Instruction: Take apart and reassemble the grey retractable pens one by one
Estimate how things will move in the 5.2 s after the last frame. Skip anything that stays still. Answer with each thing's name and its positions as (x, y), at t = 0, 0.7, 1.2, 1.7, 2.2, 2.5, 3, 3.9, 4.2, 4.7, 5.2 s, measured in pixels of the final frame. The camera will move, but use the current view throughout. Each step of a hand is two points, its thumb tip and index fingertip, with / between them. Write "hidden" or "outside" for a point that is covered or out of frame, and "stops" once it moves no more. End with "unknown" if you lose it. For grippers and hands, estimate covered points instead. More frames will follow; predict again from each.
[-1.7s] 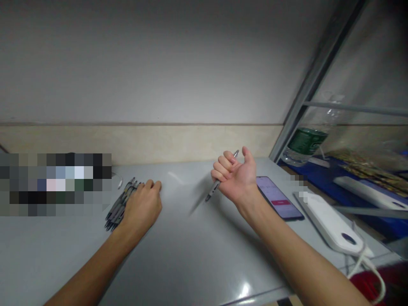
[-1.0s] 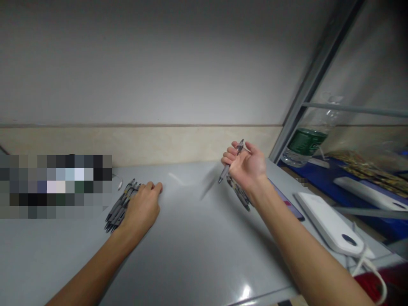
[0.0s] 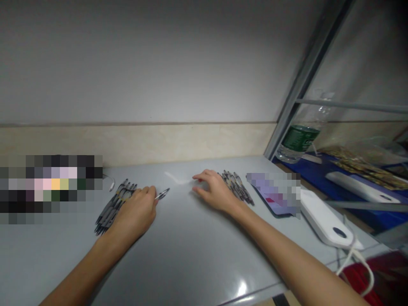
grey retractable pen: (158, 197) (174, 191) (176, 190) (180, 188) (177, 184) (177, 183) (176, 181) (177, 179) (176, 178) (180, 182) (182, 180)
left hand: (157, 199)/(156, 203) (174, 194)/(175, 192) (169, 192)/(165, 199) (167, 190)/(162, 204) (161, 184)/(158, 197) (159, 180)/(162, 191) (157, 176)/(151, 195) (155, 176)/(151, 194) (155, 175)/(151, 193) (165, 186)/(163, 184) (165, 185)/(162, 183)
right hand: (196, 190)/(193, 178) (189, 187)/(190, 194) (194, 186)/(195, 197) (192, 189)/(189, 190) (195, 184)/(193, 187) (196, 183)/(191, 178) (196, 184)/(191, 175) (197, 181)/(198, 176) (200, 180)/(199, 175) (200, 173)/(193, 174) (201, 170)/(200, 189)

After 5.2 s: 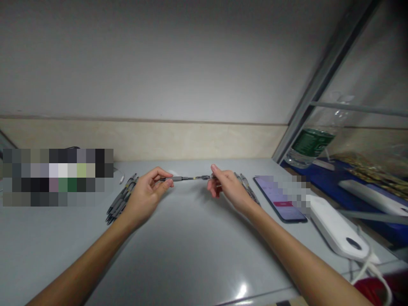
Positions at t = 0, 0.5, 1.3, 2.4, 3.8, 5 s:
grey retractable pen: (190, 178) (189, 178) (188, 182) (230, 187) (230, 186) (220, 175)
left hand: (174, 181)/(171, 179) (173, 180)/(170, 179) (174, 182)/(169, 184) (172, 192)/(170, 194) (174, 197)/(174, 199) (154, 192)/(154, 187)
right hand: (210, 169)/(208, 187) (206, 179)/(204, 176) (203, 184)/(202, 187) (246, 156)/(246, 172) (236, 156)/(237, 171) (217, 179)/(218, 172)

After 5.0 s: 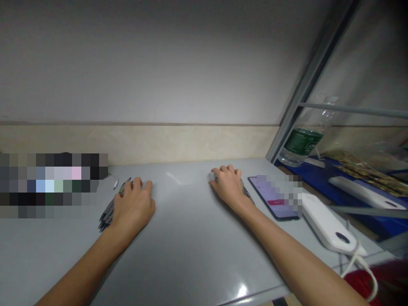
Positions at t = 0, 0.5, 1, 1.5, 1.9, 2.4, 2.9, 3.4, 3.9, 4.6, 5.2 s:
grey retractable pen: hidden (152, 195) (179, 199) (180, 184) (183, 189) (183, 183) (181, 187) (182, 181) (186, 182) (181, 182) (182, 181)
left hand: (148, 196)/(149, 191) (148, 198)/(155, 194) (178, 202)/(182, 200) (174, 188)/(175, 186) (173, 191)/(173, 196) (166, 185)/(167, 184) (164, 188)/(162, 200) (167, 182)/(165, 189) (169, 187)/(168, 192) (164, 183)/(164, 186) (162, 182)/(162, 187)
right hand: (212, 180)/(213, 173) (201, 186)/(201, 182) (187, 201)/(185, 200) (195, 180)/(193, 194) (196, 185)/(198, 194) (198, 183)/(197, 193) (200, 185)/(194, 179) (200, 179)/(202, 190) (200, 177)/(200, 174) (199, 181)/(198, 184) (201, 182)/(201, 178)

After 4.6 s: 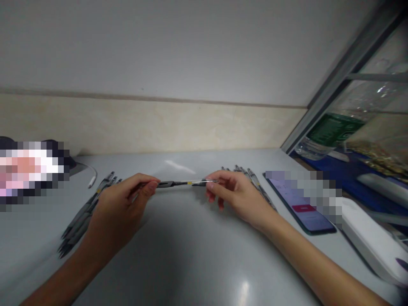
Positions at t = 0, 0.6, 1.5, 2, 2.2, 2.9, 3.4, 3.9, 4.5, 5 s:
grey retractable pen: (180, 184) (181, 183) (179, 187) (181, 190) (184, 191) (182, 192) (181, 188) (182, 191) (185, 194) (187, 198)
left hand: (155, 185)/(156, 187) (154, 184)/(154, 189) (156, 188)/(156, 192) (159, 193)/(159, 193) (160, 193)/(158, 191) (158, 192)/(156, 189) (157, 188)/(153, 187) (155, 190)/(154, 190) (165, 190)/(170, 208) (166, 199)/(167, 213)
right hand: (207, 184)/(205, 187) (210, 184)/(210, 178) (208, 187)/(209, 184) (205, 186)/(203, 179) (211, 174)/(201, 179) (205, 186)/(209, 202) (207, 183)/(208, 199) (205, 189)/(204, 192) (210, 185)/(206, 179) (209, 189)/(205, 191)

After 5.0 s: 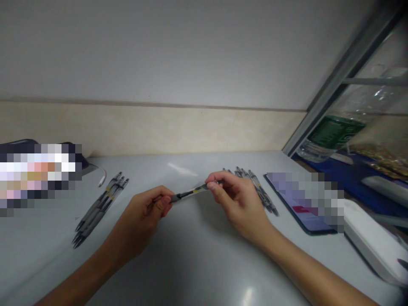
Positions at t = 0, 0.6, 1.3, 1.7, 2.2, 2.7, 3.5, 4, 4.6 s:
grey retractable pen: (189, 193) (234, 191) (243, 190) (241, 193) (229, 179) (223, 175) (228, 183) stops
grey retractable pen: hidden hidden hidden hidden (137, 187) (146, 198) (176, 194) (178, 202) (184, 193)
left hand: (170, 196)/(170, 209) (170, 198)/(171, 195) (134, 182)/(121, 186) (135, 184)/(125, 188) (144, 186)/(137, 191) (154, 198)/(150, 197) (172, 202)/(175, 195) (173, 203)/(169, 208) (161, 192)/(162, 199)
right hand: (209, 186)/(206, 188) (247, 156)/(242, 165) (264, 157)/(264, 177) (263, 157)/(264, 178) (223, 170)/(221, 160) (220, 179)/(218, 165) (195, 191)/(196, 209) (196, 197)/(201, 216) (202, 191)/(200, 202)

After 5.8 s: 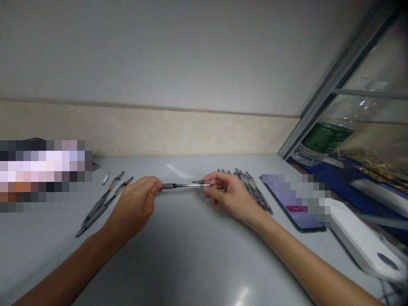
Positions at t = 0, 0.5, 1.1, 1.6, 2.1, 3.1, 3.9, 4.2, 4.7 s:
grey retractable pen: (183, 185) (183, 184) (182, 185) (177, 183) (167, 175) (184, 187) stops
left hand: (160, 184)/(160, 194) (161, 184)/(159, 197) (160, 176)/(145, 197) (159, 177)/(139, 198) (147, 169)/(129, 188) (165, 184)/(158, 201) (168, 190)/(163, 186) stops
right hand: (204, 187)/(203, 186) (207, 187)/(204, 182) (209, 188)/(208, 191) (215, 187)/(212, 193) (217, 178)/(215, 173) (206, 190)/(204, 185) (209, 183)/(208, 198) (207, 189)/(206, 186) (210, 182)/(213, 196)

